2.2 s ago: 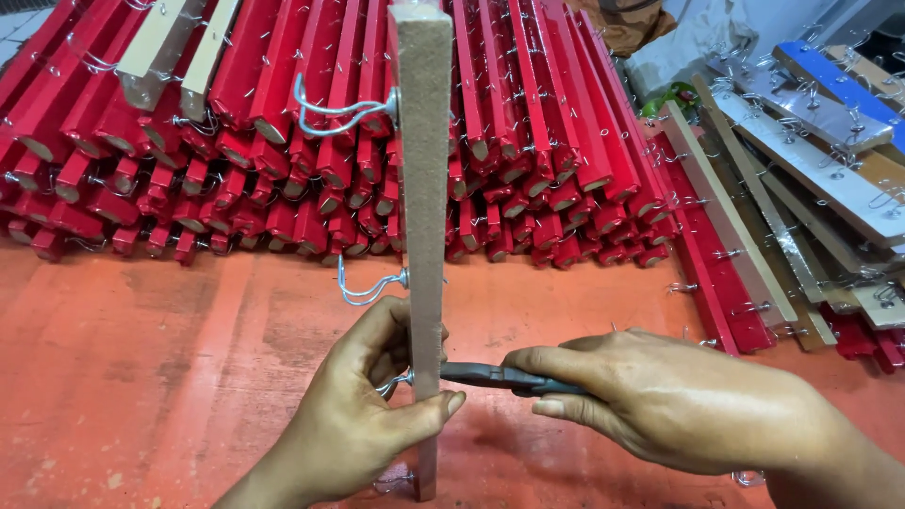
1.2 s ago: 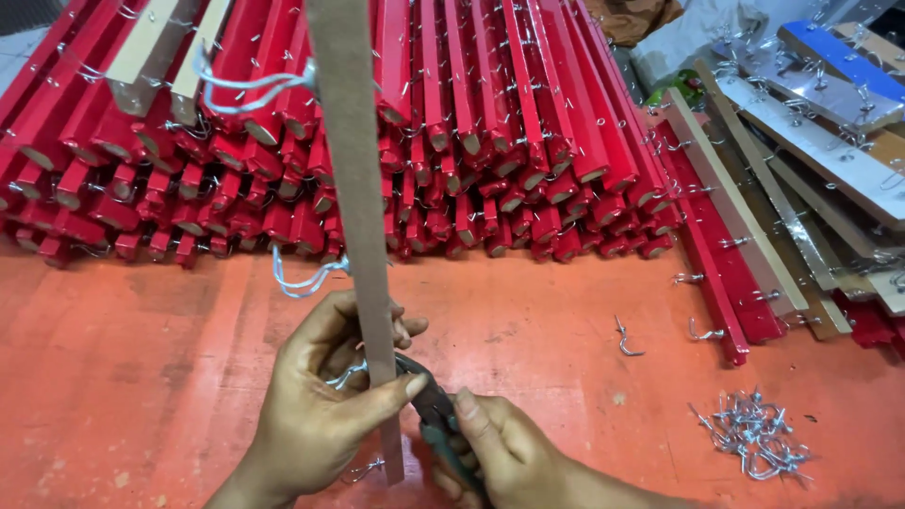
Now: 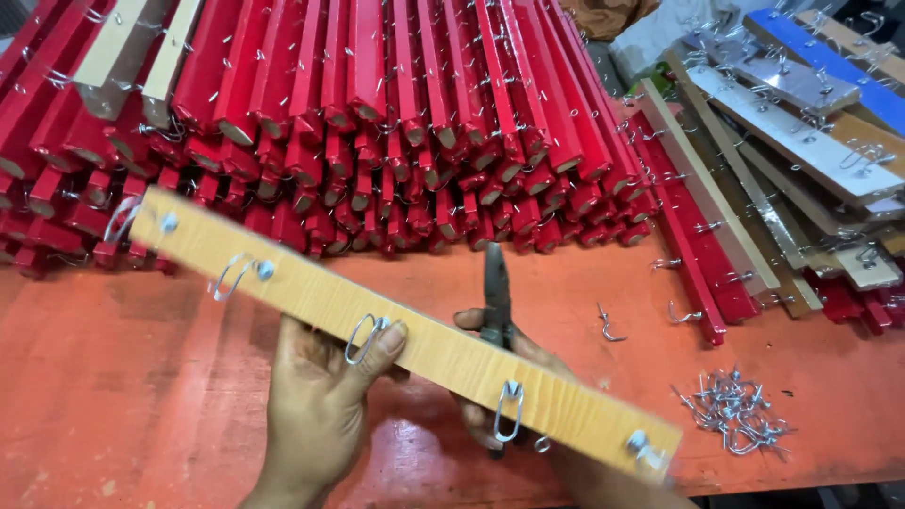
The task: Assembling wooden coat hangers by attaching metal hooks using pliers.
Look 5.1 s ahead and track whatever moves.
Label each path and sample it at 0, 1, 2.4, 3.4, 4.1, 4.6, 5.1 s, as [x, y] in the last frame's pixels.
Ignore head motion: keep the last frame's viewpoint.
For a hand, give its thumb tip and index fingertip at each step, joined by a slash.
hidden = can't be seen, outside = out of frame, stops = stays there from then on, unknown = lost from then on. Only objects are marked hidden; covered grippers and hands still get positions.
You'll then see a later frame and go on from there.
light wooden hanger rail with metal hooks: [403, 336] [487, 324] [432, 449] [443, 459] [438, 448] [419, 436] [439, 435]
pliers with dark teal handles: [496, 328] [534, 331] [468, 388] [532, 404] [532, 395] [466, 428] [484, 356]
right hand: [519, 343]/[463, 322] [515, 312]/[494, 306] [447, 436]/[418, 392] [549, 422]/[535, 432] [522, 379]/[554, 431] [474, 415]/[474, 477] [450, 421]/[446, 355]

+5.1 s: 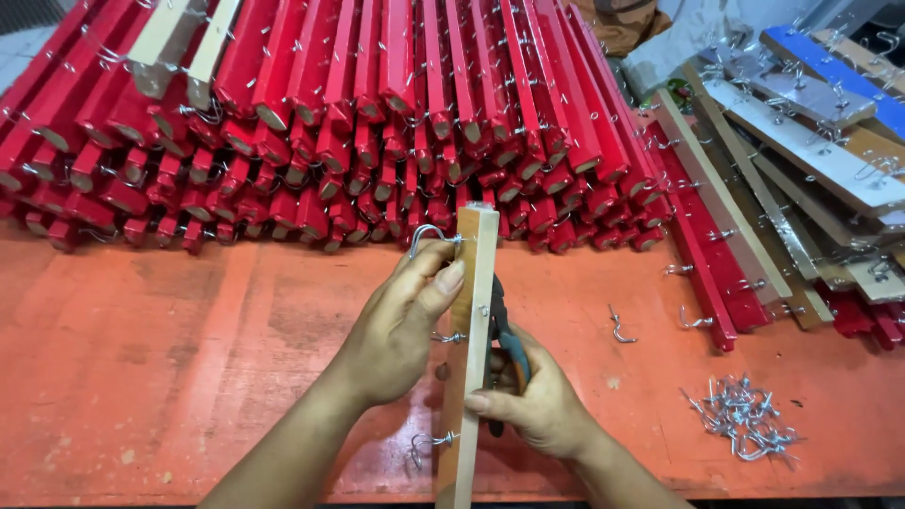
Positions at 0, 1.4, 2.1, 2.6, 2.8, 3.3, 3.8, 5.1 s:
light wooden hanger rail with metal hooks: [461, 410] [455, 429] [448, 445] [451, 461] [468, 468] [482, 463] [465, 452] [458, 363]
pliers with dark teal handles: [505, 339] [487, 358] [476, 373] [557, 338] [576, 333] [589, 328] [570, 324] [502, 308]
left hand: [453, 266]/[478, 254] [444, 176]/[482, 225] [450, 212]/[453, 252] [465, 252]/[466, 267] [493, 268]/[484, 283] [512, 270]/[500, 283] [490, 258]/[484, 270] [444, 261]/[454, 274]
right hand: [471, 398]/[466, 339] [450, 429]/[450, 348] [442, 449]/[437, 360] [568, 368]/[558, 383] [610, 357]/[575, 373] [621, 346]/[592, 366] [578, 314]/[608, 363] [470, 335]/[471, 322]

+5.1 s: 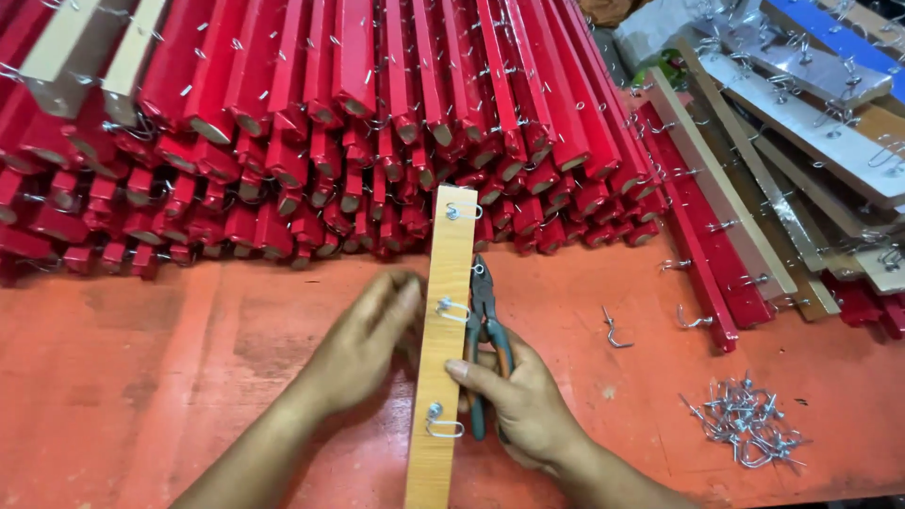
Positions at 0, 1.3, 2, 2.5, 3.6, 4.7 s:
light wooden hanger rail with metal hooks: [437, 396] [407, 410] [408, 411] [416, 420] [408, 428] [408, 433]
pliers with dark teal handles: [484, 332] [456, 352] stops
left hand: [413, 288]/[429, 297] [428, 333]/[398, 357] [432, 338]/[407, 363] [440, 349]/[422, 371] [435, 349]/[417, 373] [436, 352]/[424, 379]
right hand: [449, 365]/[451, 347] [468, 313]/[469, 306] [477, 322]/[477, 319] [486, 314]/[494, 348] [483, 332]/[481, 322] [489, 329]/[489, 344]

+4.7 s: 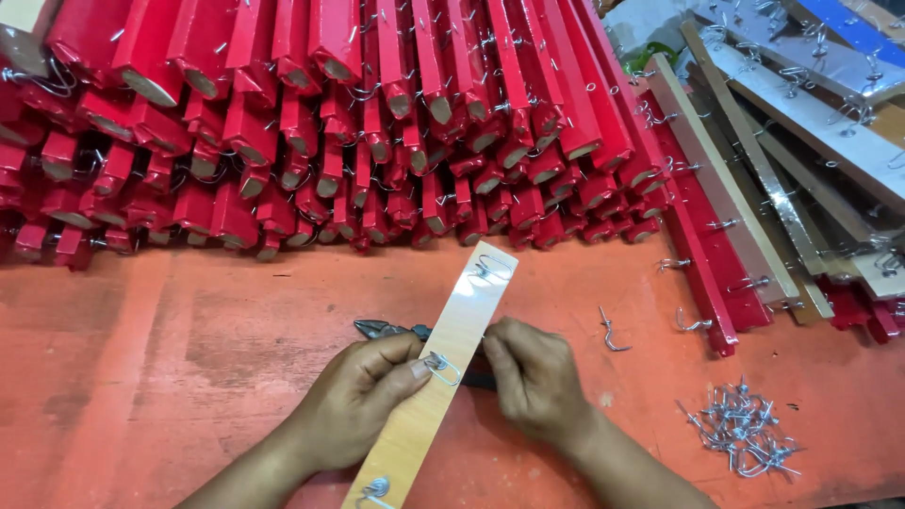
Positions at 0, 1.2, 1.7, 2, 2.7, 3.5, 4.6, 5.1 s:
left hand: [430, 365]/[415, 395] [434, 368]/[428, 386] [423, 362]/[422, 391] [428, 367]/[414, 399] [437, 367]/[427, 391] [421, 360]/[428, 385] [436, 363]/[420, 386] [426, 352]/[397, 381]
right hand: [490, 340]/[489, 356] [488, 321]/[492, 363] [487, 340]/[491, 334] [488, 348]/[500, 353] [490, 325]/[484, 351] [486, 337]/[487, 328] [485, 313]/[482, 351] [484, 311]/[476, 338]

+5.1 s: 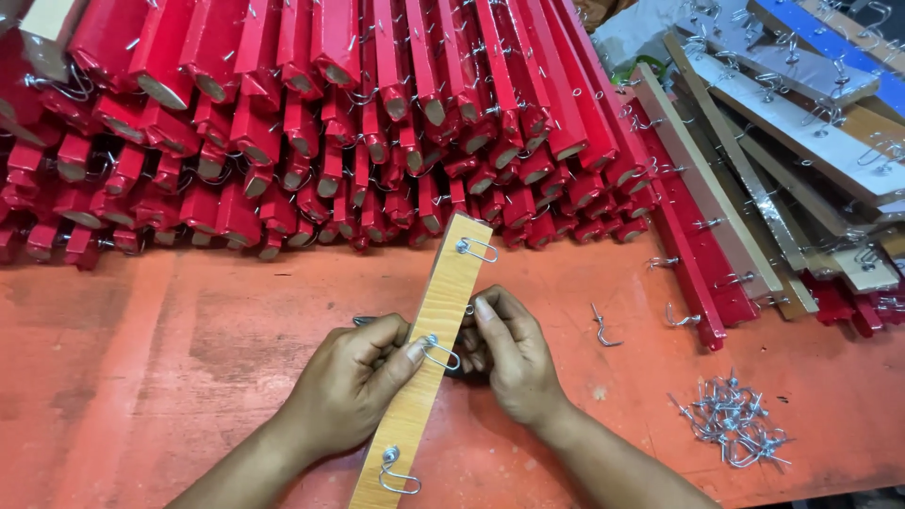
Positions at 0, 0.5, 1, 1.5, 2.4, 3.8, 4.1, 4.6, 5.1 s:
light wooden hanger rail with metal hooks: [400, 434] [319, 364] [284, 296] [297, 244] [343, 265] [329, 270] [322, 267] [328, 270] [364, 291]
left hand: [423, 342]/[396, 370] [287, 291]/[298, 308] [211, 252]/[233, 231] [306, 274]/[324, 259] [346, 299]/[345, 311] [331, 301]/[352, 301] [331, 302]/[333, 313] [329, 305]/[351, 299] [361, 336]/[347, 331]
right hand: [479, 302]/[471, 330] outside/[373, 490] [398, 436]/[388, 366] [426, 399]/[409, 358] [409, 399]/[424, 423] [407, 433]/[403, 430] [408, 407]/[412, 427] [401, 460]/[404, 436] [400, 402]/[406, 430]

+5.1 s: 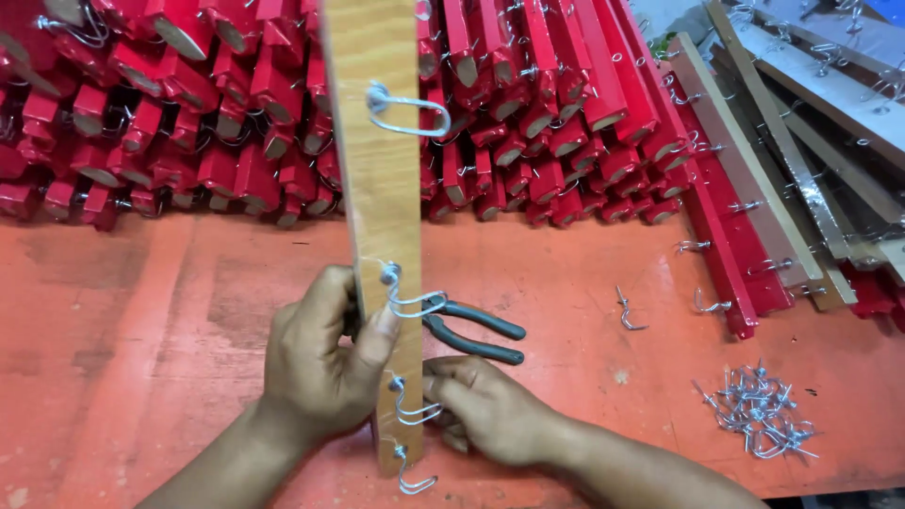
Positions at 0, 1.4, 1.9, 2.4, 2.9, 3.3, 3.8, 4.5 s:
light wooden hanger rail with metal hooks: [387, 262] [359, 237] [376, 260] [363, 246] [321, 234] [314, 226] [337, 229] [309, 232]
left hand: [384, 308]/[368, 303] [355, 271]/[378, 270] [373, 301]/[362, 289] [360, 283]/[380, 281] [330, 277]/[338, 289] [319, 269]/[334, 273] [333, 270]/[356, 276] [318, 277]/[325, 285]
right hand: [419, 378]/[424, 407] [424, 424]/[422, 422] [419, 384]/[434, 408] [424, 417]/[422, 430] [413, 401]/[425, 426] [429, 422]/[422, 408] [404, 428]/[407, 441] [422, 392]/[424, 413]

